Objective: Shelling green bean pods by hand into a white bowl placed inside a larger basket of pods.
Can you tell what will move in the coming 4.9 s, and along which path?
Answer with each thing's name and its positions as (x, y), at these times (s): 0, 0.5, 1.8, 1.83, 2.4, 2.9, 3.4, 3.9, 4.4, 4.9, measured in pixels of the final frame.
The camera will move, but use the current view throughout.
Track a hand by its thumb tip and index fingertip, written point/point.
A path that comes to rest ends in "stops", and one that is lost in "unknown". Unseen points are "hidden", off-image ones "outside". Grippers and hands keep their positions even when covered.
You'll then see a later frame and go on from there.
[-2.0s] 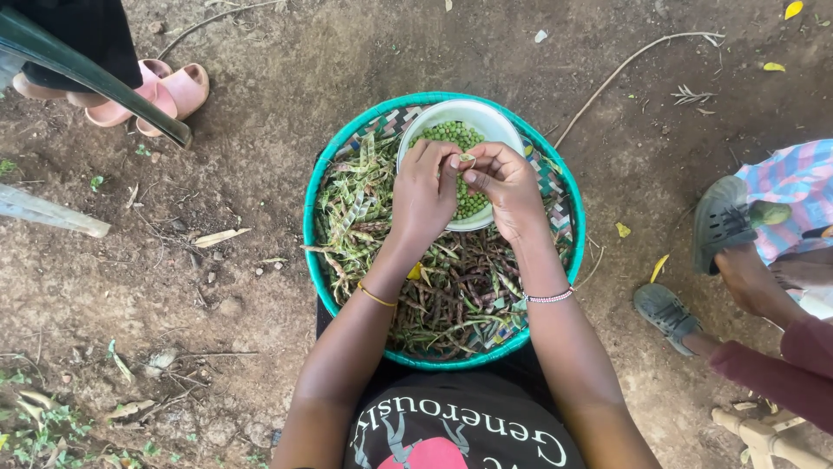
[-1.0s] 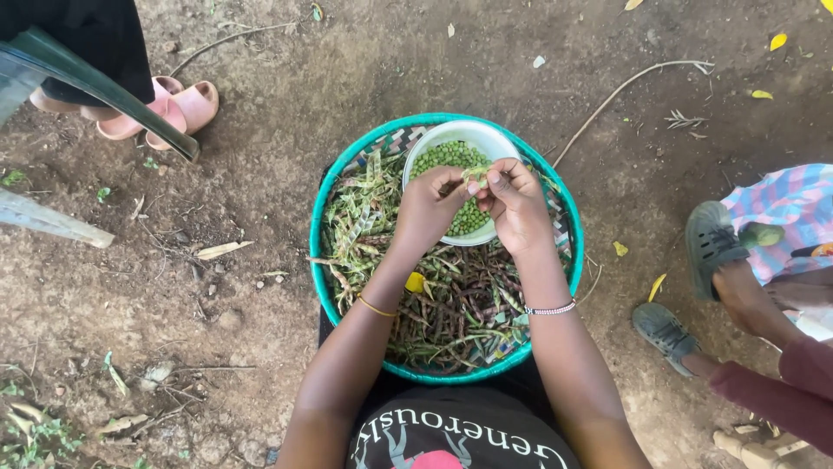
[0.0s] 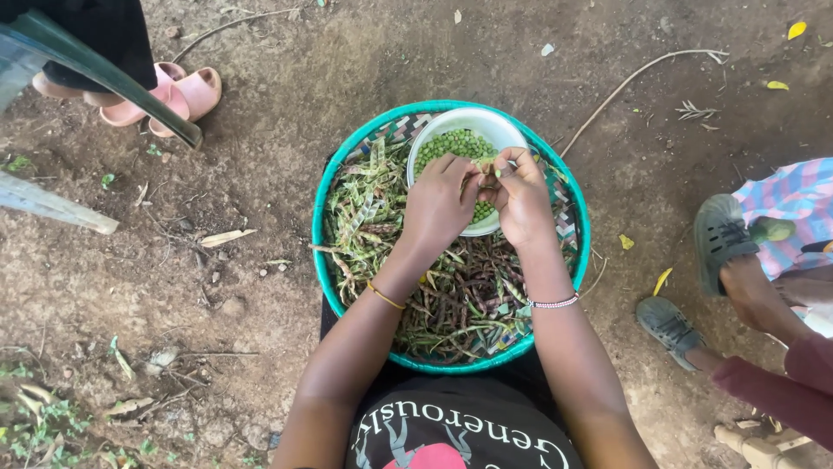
left hand: (477, 177)/(473, 176) (473, 176)/(476, 132) (502, 292)/(502, 280) (507, 301)/(511, 283) (480, 295)/(484, 286) (468, 264)/(478, 254) (472, 264)/(474, 266) (463, 262)/(465, 264) (482, 253)/(484, 257) (481, 176)/(499, 178)
right hand: (500, 159)/(500, 160) (497, 164)/(498, 161) (579, 138)/(570, 132) (578, 138)/(570, 133) (568, 137)/(560, 133) (559, 139)/(550, 134) (555, 140)/(548, 136) (550, 139)/(543, 135) (551, 140)/(544, 135) (536, 152)/(503, 148)

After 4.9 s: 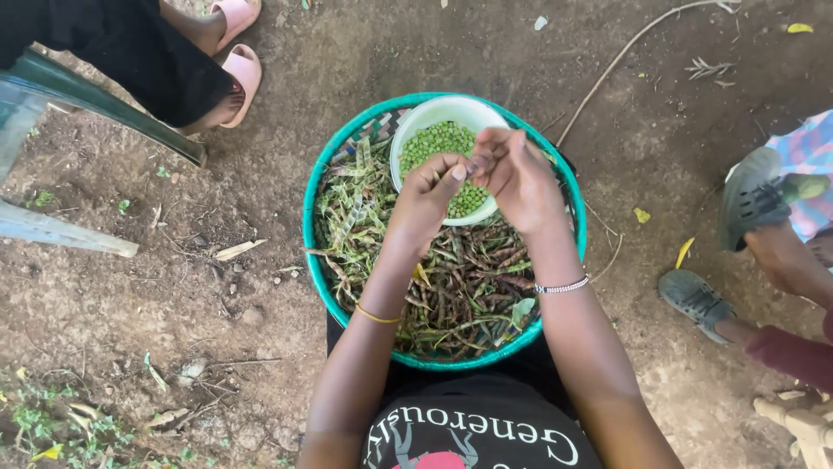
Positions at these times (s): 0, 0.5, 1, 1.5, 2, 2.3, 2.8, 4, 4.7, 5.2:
brownish green bean pod: (470, 168) (471, 169) (469, 178) (476, 167) (459, 173) (469, 176) (469, 179) (445, 164) (461, 158) (462, 154)
left hand: (461, 167)/(480, 167) (461, 168)/(462, 180) (465, 177)/(464, 198) (475, 184)/(468, 171) (459, 188)/(451, 200) (457, 176)/(465, 188) (454, 172)/(470, 187) (421, 127)/(459, 110) (456, 151)/(456, 140) (455, 152)/(454, 142)
right hand: (517, 135)/(485, 135) (482, 153)/(477, 155) (485, 169)/(480, 165) (494, 153)/(486, 154) (463, 165)/(460, 160) (483, 154)/(473, 161) (482, 157)/(469, 169) (469, 164)/(458, 156) (462, 161)/(461, 165) (466, 155)/(466, 157)

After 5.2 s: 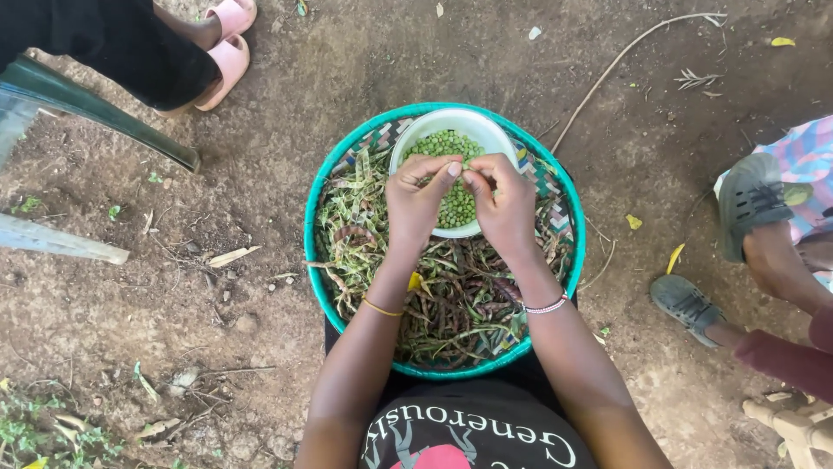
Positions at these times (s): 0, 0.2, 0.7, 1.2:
left hand: (457, 165)/(456, 154) (463, 169)/(462, 153) (466, 174)/(462, 161) (463, 182)/(468, 193)
right hand: (467, 168)/(468, 170) (474, 166)/(478, 158) (476, 168)/(482, 158) (480, 179)/(486, 172)

